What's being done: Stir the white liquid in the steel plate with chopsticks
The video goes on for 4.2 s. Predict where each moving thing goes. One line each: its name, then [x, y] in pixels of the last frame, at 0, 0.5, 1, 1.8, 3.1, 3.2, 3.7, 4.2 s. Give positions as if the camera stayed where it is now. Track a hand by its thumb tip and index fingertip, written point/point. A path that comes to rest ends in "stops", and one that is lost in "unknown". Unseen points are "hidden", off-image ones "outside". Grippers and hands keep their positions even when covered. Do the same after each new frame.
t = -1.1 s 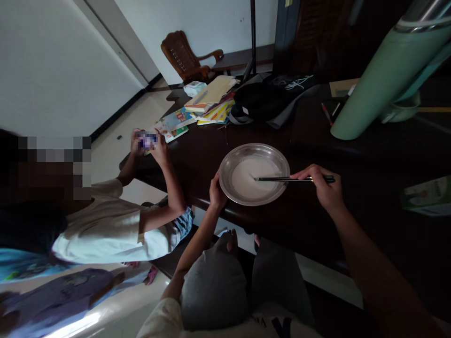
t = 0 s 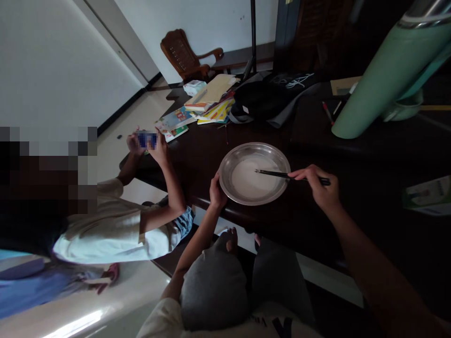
pair of black chopsticks: [292, 176] [295, 179] [279, 184] [279, 182] [292, 177] [300, 179] [287, 183] [285, 176]
right hand: [303, 169]/[294, 183] [310, 165]/[298, 181] [294, 176]/[285, 186] [294, 175]/[286, 186] [304, 169]/[294, 180] [312, 164]/[299, 179] [300, 173]/[290, 183] [295, 176]/[288, 183]

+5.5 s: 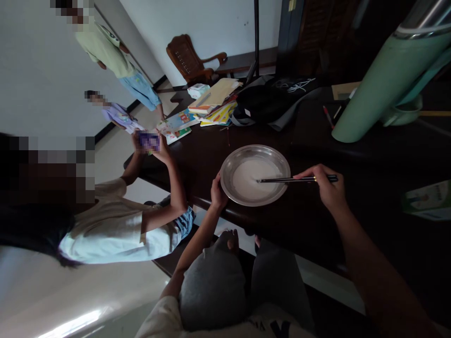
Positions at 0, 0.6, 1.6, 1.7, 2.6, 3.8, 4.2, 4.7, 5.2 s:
pair of black chopsticks: [297, 179] [283, 178] [291, 183] [282, 182] [291, 176] [291, 177] [287, 178] [297, 177] [289, 182]
right hand: [308, 165]/[295, 178] [295, 176]/[286, 183] [303, 169]/[295, 183] [295, 175]/[288, 185] [302, 170]/[293, 182] [302, 170]/[292, 180] [299, 171]/[290, 182] [308, 167]/[296, 180] [300, 172]/[291, 184]

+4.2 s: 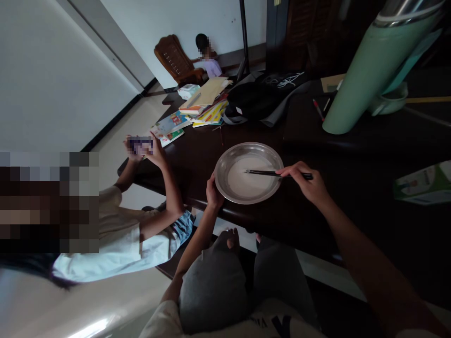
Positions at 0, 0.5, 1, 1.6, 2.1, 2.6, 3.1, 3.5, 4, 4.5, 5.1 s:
pair of black chopsticks: [279, 174] [289, 172] [281, 178] [286, 171] [288, 176] [278, 180] [277, 175] [278, 173] [289, 172] [281, 179] [284, 173]
right hand: [290, 167]/[283, 178] [298, 162]/[288, 176] [291, 167]/[284, 180] [294, 164]/[285, 175] [297, 162]/[289, 176] [291, 166]/[285, 179] [288, 169]/[282, 179] [290, 167]/[284, 178] [298, 162]/[289, 177] [292, 167]/[285, 179] [294, 165]/[283, 176]

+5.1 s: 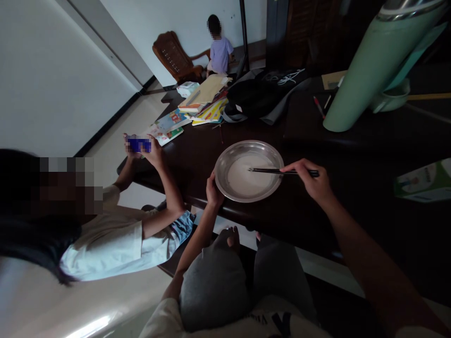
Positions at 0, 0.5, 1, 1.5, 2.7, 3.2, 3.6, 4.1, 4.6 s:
pair of black chopsticks: [284, 171] [287, 176] [274, 177] [284, 170] [290, 171] [287, 177] [289, 174] [276, 177] [277, 172]

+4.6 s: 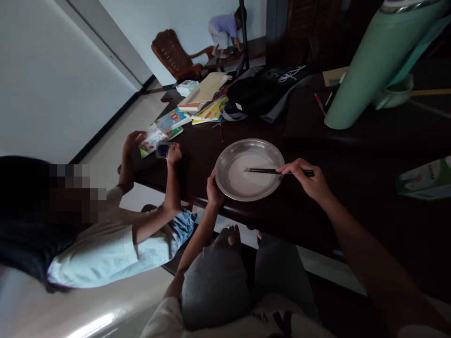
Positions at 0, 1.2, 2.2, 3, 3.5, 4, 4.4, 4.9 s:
pair of black chopsticks: [279, 171] [286, 171] [279, 177] [277, 173] [289, 171] [289, 175] [283, 177] [277, 176]

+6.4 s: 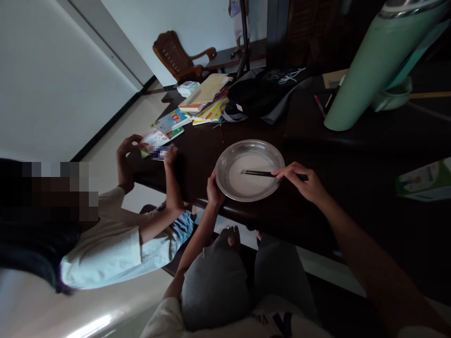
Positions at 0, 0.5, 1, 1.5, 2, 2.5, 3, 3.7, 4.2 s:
pair of black chopsticks: [275, 175] [284, 171] [288, 174] [276, 177] [279, 169] [289, 172] [278, 176] [284, 176] [277, 172]
right hand: [288, 169]/[281, 178] [296, 164]/[287, 176] [297, 162]/[288, 177] [289, 168]/[282, 179] [290, 166]/[283, 176] [298, 161]/[289, 175] [292, 166]/[284, 178] [295, 163]/[286, 177] [291, 166]/[283, 177]

